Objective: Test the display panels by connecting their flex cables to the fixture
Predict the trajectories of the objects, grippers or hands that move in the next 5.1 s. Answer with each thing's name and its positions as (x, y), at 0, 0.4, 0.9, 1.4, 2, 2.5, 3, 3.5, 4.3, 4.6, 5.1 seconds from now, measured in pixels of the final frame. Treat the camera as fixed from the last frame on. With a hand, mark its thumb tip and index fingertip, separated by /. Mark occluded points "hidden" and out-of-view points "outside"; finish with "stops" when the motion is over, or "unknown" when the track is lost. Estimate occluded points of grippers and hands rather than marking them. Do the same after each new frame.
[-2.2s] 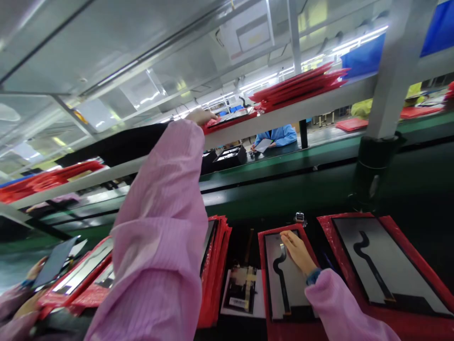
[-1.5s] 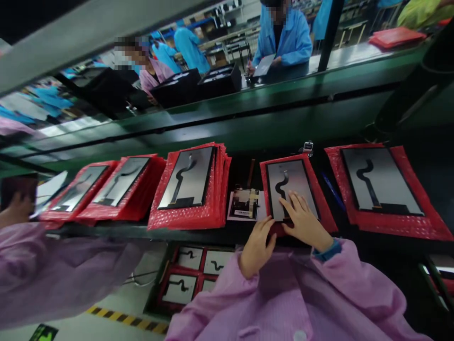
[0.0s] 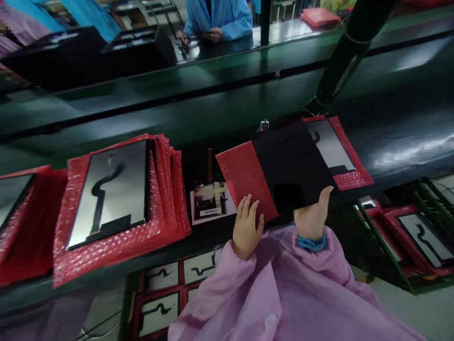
display panel with silver back: (293, 166) (291, 165) (284, 167) (293, 169) (261, 174) (257, 176) stops
orange test ribbon cable: (210, 165) (210, 165) (210, 165) (210, 165) (210, 165) (210, 165) (209, 161) (207, 156) (224, 175) stops
left hand: (260, 213)/(259, 201) (257, 214)/(257, 200) (255, 213)/(255, 199) (255, 213)/(255, 198) (255, 213)/(241, 193) (226, 194)/(221, 181) (214, 170)/(212, 169) (210, 154)/(216, 155) (227, 175)/(229, 181) (229, 178)/(229, 185) (229, 179)/(228, 186)
right hand: (334, 184)/(308, 172) (338, 188)/(314, 168) (332, 191)/(314, 173) (310, 188)/(309, 182) (263, 197)/(249, 192) (255, 184)/(252, 163) (240, 164)/(241, 168) (233, 181)/(241, 184) (232, 173)/(242, 179) (233, 177)/(241, 181) (234, 178)/(240, 182)

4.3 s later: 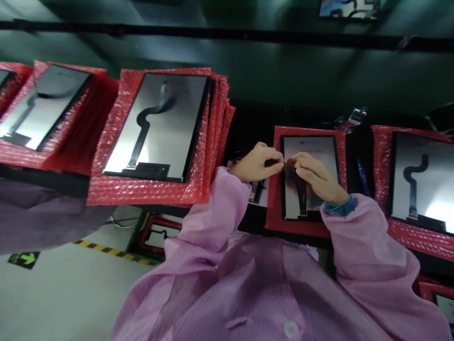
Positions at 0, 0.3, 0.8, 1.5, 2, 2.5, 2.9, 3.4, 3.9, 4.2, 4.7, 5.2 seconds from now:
display panel with silver back: (311, 177) (311, 177) (311, 177) (311, 177) (311, 177) (311, 177) (311, 177) (311, 177) (310, 178) (317, 174) (264, 179) (271, 178)
orange test ribbon cable: (278, 162) (279, 164) (278, 165) (278, 166) (279, 165) (276, 164) (270, 156) (270, 156) (270, 156) (270, 156) hidden hidden
left hand: (282, 165)/(279, 171) (281, 169)/(276, 175) (281, 169)/(275, 176) (281, 171)/(276, 176) (285, 170)/(283, 173) (282, 166)/(278, 169) (261, 192)/(264, 184) (260, 201)/(263, 187) (285, 217)/(285, 196) (287, 218)/(282, 196) (253, 172)/(259, 146) (264, 177)/(270, 152)
right hand: (295, 167)/(299, 178) (291, 171)/(296, 179) (289, 171)/(293, 179) (289, 172)/(293, 180) (288, 170)/(291, 178) (287, 168)/(285, 175) (314, 153)/(308, 152) (360, 190)/(350, 185) (336, 213)/(338, 200) (369, 223)/(363, 206) (283, 215)/(286, 188) (255, 240)/(263, 209)

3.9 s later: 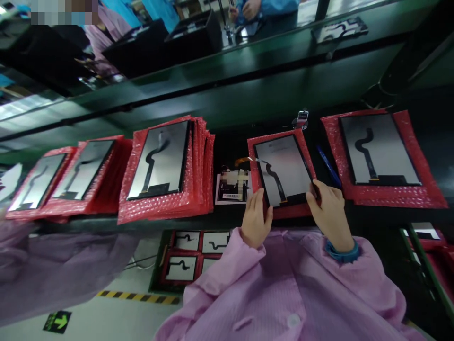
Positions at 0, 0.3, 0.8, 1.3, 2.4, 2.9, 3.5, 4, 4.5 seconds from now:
display panel with silver back: (284, 170) (285, 165) (241, 179) (243, 175) hidden (246, 174) stops
left hand: (268, 207)/(263, 188) (269, 206)/(264, 191) (223, 172)/(227, 155) (231, 173)/(235, 156) unknown
right hand: (308, 192)/(310, 182) (315, 186)/(313, 176) (255, 199)/(258, 181) (236, 221)/(233, 194) (279, 179)/(280, 173) (276, 180)/(279, 174) stops

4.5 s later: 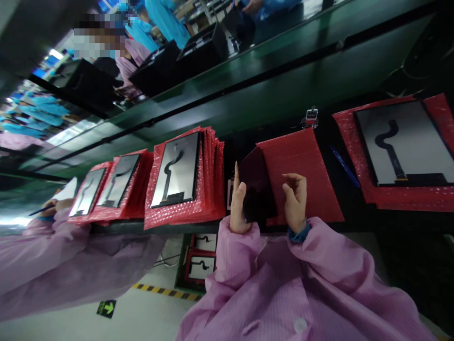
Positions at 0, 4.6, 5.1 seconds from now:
right hand: (284, 185)/(287, 177) (250, 222)/(241, 217) (247, 223)/(239, 220)

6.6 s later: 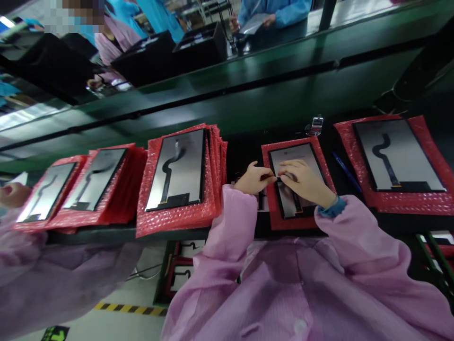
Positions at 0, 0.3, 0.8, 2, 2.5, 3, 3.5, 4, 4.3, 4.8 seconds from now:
black S-shaped flex cable: (291, 188) (291, 188) (291, 188) (287, 179) stops
orange test ribbon cable: (270, 177) (270, 176) (271, 173) (252, 159) stops
left hand: (274, 178)/(272, 182) (272, 177)/(274, 180) (272, 176)/(274, 181) (292, 212)/(289, 192) unknown
right hand: (283, 176)/(280, 176) (281, 178)/(279, 180) (277, 177)/(279, 181) (301, 158)/(301, 154) (308, 162)/(311, 158) (310, 172)/(314, 165) (321, 207)/(315, 197) (309, 154)/(303, 149) (290, 133)/(288, 135) (293, 137)/(289, 138)

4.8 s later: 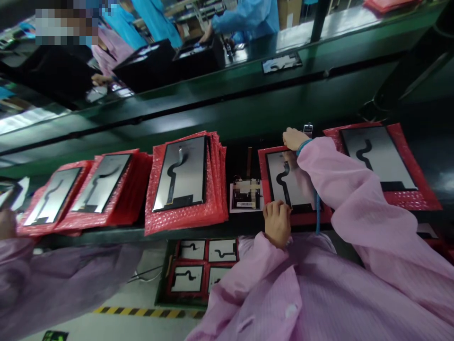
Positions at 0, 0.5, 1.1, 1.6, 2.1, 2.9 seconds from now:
black S-shaped flex cable: (280, 179) (280, 179) (305, 141) hidden hidden (290, 150)
left hand: (287, 208)/(288, 209) (290, 209)/(285, 201) (290, 211)/(290, 208) (291, 211)/(291, 208) (291, 210)/(291, 208) (277, 208)/(281, 203)
right hand: (286, 142)/(283, 143) (283, 167)/(280, 165) (307, 143)/(304, 139) (279, 148)/(279, 144) (270, 136)/(276, 128) (299, 133)/(309, 138)

